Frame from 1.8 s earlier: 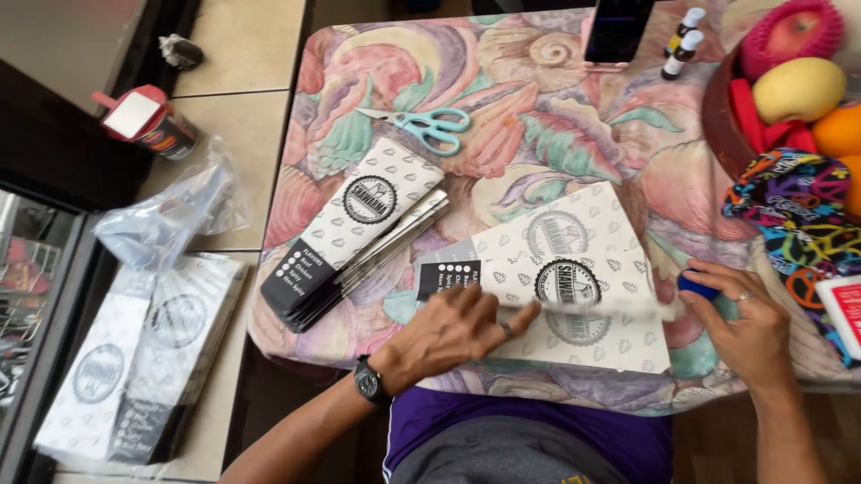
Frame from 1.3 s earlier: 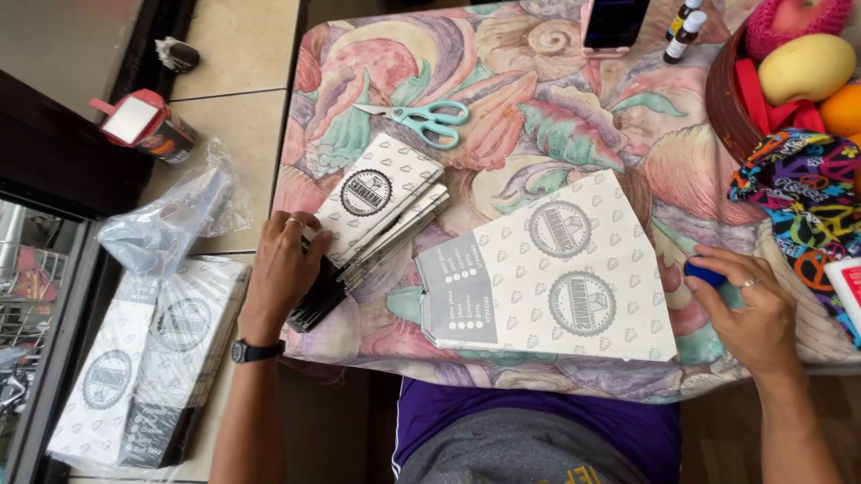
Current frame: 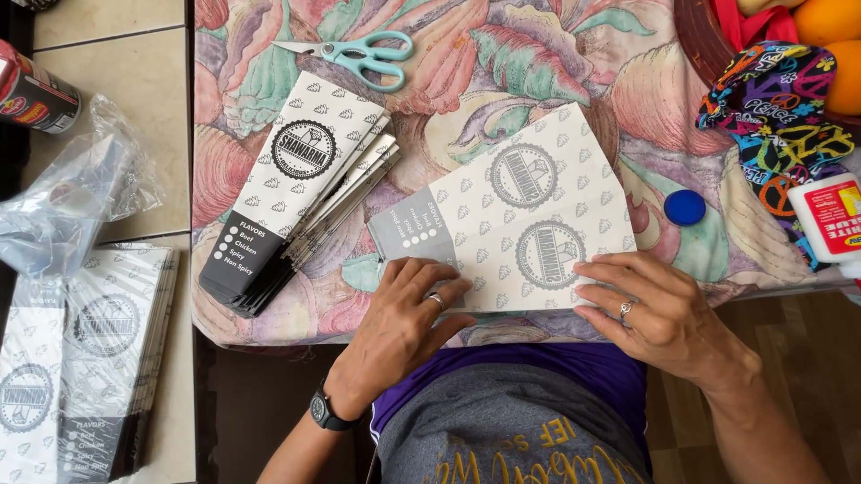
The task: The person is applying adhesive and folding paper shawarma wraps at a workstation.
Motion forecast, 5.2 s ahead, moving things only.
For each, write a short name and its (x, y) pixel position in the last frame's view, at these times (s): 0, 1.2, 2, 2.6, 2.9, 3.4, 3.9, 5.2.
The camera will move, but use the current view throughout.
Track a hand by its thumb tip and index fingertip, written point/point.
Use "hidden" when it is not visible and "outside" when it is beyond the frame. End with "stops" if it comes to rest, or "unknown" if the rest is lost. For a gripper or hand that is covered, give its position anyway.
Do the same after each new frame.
left hand: (477, 316)/(469, 284) (473, 307)/(466, 294) (472, 304)/(467, 291) (463, 295)/(463, 297) (456, 297)/(458, 297) (419, 300)/(419, 302) (406, 297)/(393, 303) (411, 296)/(411, 278)
right hand: (577, 301)/(580, 290) (580, 293)/(583, 289) (572, 290)/(581, 287) (511, 307)/(512, 297) (487, 297)/(490, 295) (485, 302)/(483, 302) (484, 294)/(488, 297) (483, 287)/(503, 294)

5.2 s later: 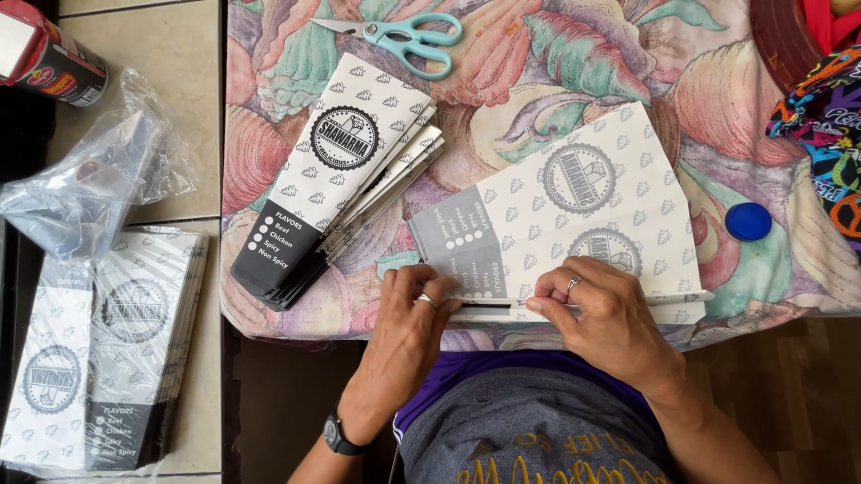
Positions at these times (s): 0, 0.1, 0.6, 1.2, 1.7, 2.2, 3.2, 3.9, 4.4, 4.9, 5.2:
blue bottle cap: (748, 222) (748, 222) (748, 222) (748, 222) (748, 222) (748, 222) (748, 222) (748, 222) (748, 222) (748, 220) (647, 301)
left hand: (453, 300)/(455, 282) (457, 300)/(439, 302) (454, 294)/(436, 298) (478, 344)/(491, 306) (474, 343)/(510, 307) (484, 321)/(571, 311) (469, 321)/(575, 306) (462, 320)/(572, 304) (456, 320)/(571, 306) (468, 326)/(570, 305) (466, 329)/(565, 304)
right hand: (530, 295)/(552, 304) (530, 294)/(552, 303) (532, 292)/(555, 301) (535, 292)/(556, 301) (593, 298)/(605, 304) (583, 298)/(602, 299) (644, 307)/(663, 308) (647, 299)/(670, 303) (668, 297)/(690, 285) (728, 232)/(753, 226) (641, 331)/(648, 307)

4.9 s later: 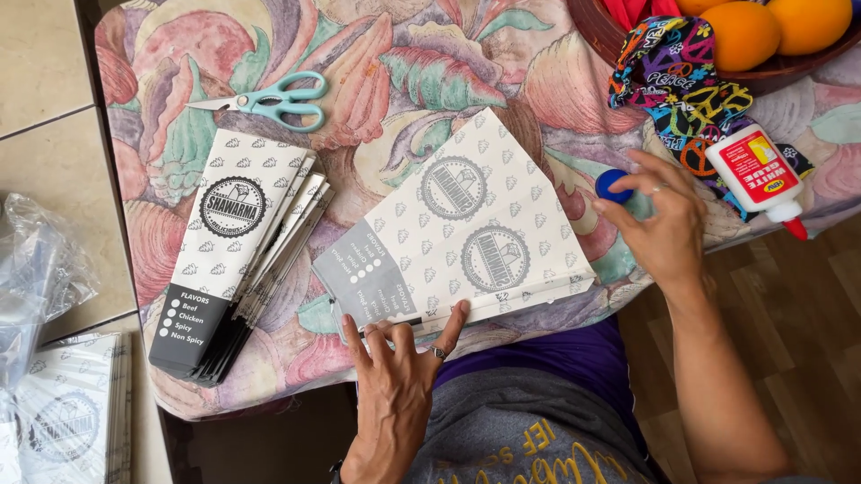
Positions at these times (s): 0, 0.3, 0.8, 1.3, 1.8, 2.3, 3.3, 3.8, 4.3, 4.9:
blue bottle cap: (613, 186) (526, 284) (557, 283) (569, 278) (538, 278) (423, 313) (365, 334) (335, 345) (290, 337) (298, 311)
left hand: (387, 349)/(467, 305) (387, 353)/(463, 306) (388, 353)/(463, 304) (394, 351)/(464, 301) (408, 353)/(461, 302) (401, 341)/(408, 318) (463, 337)/(447, 321) (359, 350)/(344, 356) (313, 338)/(300, 342) (366, 339)/(370, 335)
right hand: (597, 201)/(614, 190) (524, 313)/(520, 290) (546, 305)/(544, 293) (553, 297)/(555, 284) (521, 303)/(521, 291) (416, 332)/(407, 320) (468, 317)/(457, 307) (473, 313)/(460, 311) (472, 312)/(461, 310) (459, 324)/(454, 307)

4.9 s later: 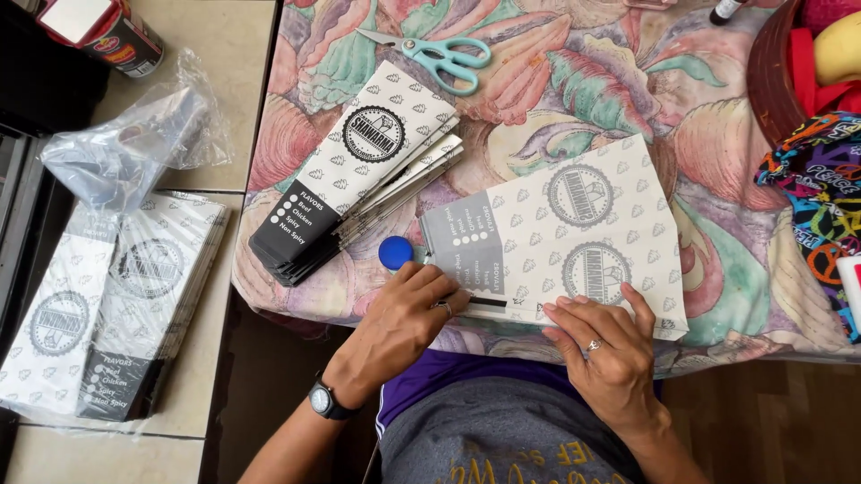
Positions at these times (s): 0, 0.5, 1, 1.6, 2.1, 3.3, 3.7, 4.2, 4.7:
printed paper shawarma wrap: (561, 241) (570, 237) (561, 240) (571, 233) (570, 236) (567, 267) stops
left hand: (460, 302)/(460, 301) (464, 279)/(471, 282) (522, 325)/(520, 304) (542, 334)/(527, 277) (545, 329)/(523, 277) (466, 277)/(485, 261) (469, 270)/(483, 264) (468, 266)/(494, 264) (473, 265)/(497, 264)
right hand: (545, 325)/(548, 307) (542, 308)/(551, 304) (567, 290)/(572, 298) (548, 277)/(543, 283) (560, 164)/(558, 155) (536, 291)/(535, 285) (624, 314)/(622, 310) (636, 319)/(636, 316) (638, 321)/(638, 315)

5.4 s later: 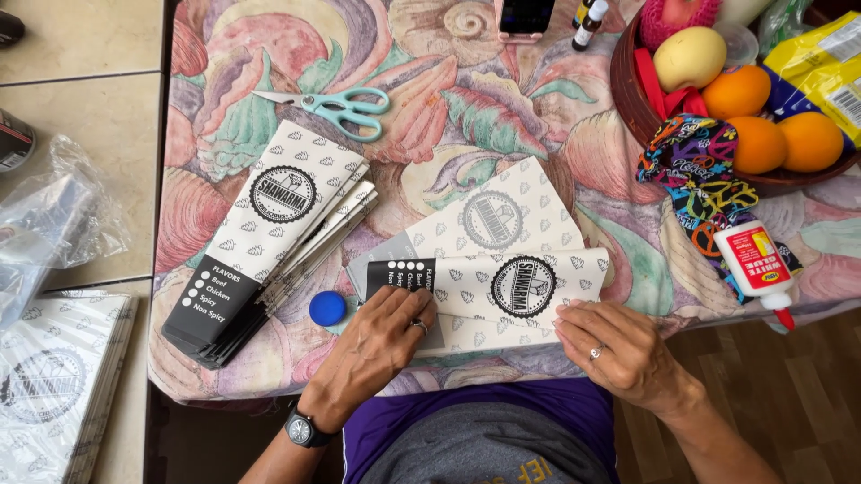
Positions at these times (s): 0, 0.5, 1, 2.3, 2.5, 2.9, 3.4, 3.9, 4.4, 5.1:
blue bottle cap: (327, 308) (327, 308) (327, 308) (478, 261) (589, 258) (355, 266) (556, 252) (484, 251) (640, 262) (637, 260)
printed paper shawarma wrap: (490, 289) (484, 293) (480, 292) (479, 298) (479, 294) (495, 306) (490, 294) (491, 296) (491, 301) (259, 224)
left hand: (410, 316)/(432, 308) (425, 339)/(444, 315) (455, 344)/(497, 306) (446, 360)/(487, 317) (440, 357)/(490, 314) (445, 353)/(496, 310) (443, 357)/(500, 314) (448, 343)/(496, 311) (442, 324)/(498, 307) (227, 260)/(222, 260)
right hand: (560, 328)/(560, 326) (559, 345)/(548, 330) (493, 301)/(496, 294) (482, 282)/(458, 264) (583, 279)/(568, 257) (367, 293)/(350, 279) (551, 269)/(541, 250) (487, 261)/(470, 257) (631, 269)/(638, 244) (627, 267)/(635, 245)

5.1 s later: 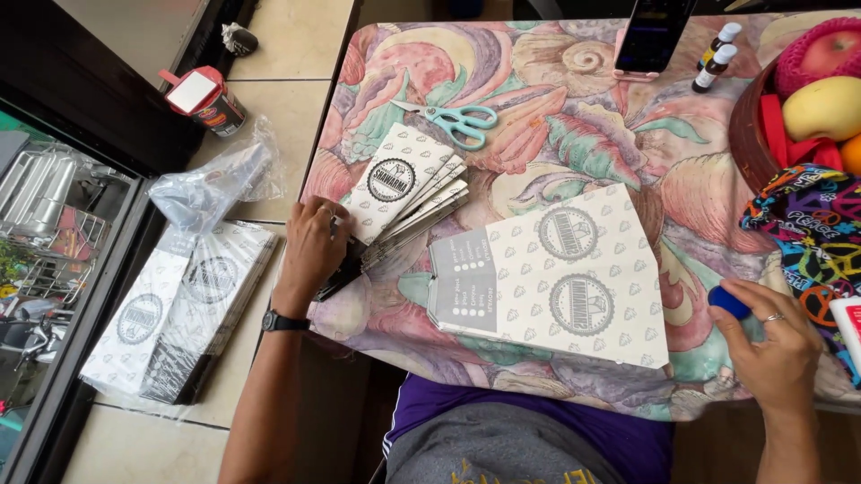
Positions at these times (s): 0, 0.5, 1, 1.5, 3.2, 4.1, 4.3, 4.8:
stack of unfolded paper wraps: (552, 273) (552, 273) (555, 274) (562, 278) (261, 310) (190, 286) (187, 285) (182, 286)
left hand: (351, 219)/(346, 219) (364, 267)/(354, 219) (455, 295)/(428, 278) (461, 296)/(437, 308) (170, 452)/(172, 412) (142, 381)/(140, 393) stops
right hand: (713, 306)/(726, 284) (719, 312)/(730, 283) (642, 330)/(668, 318) (649, 314)/(673, 324) unknown

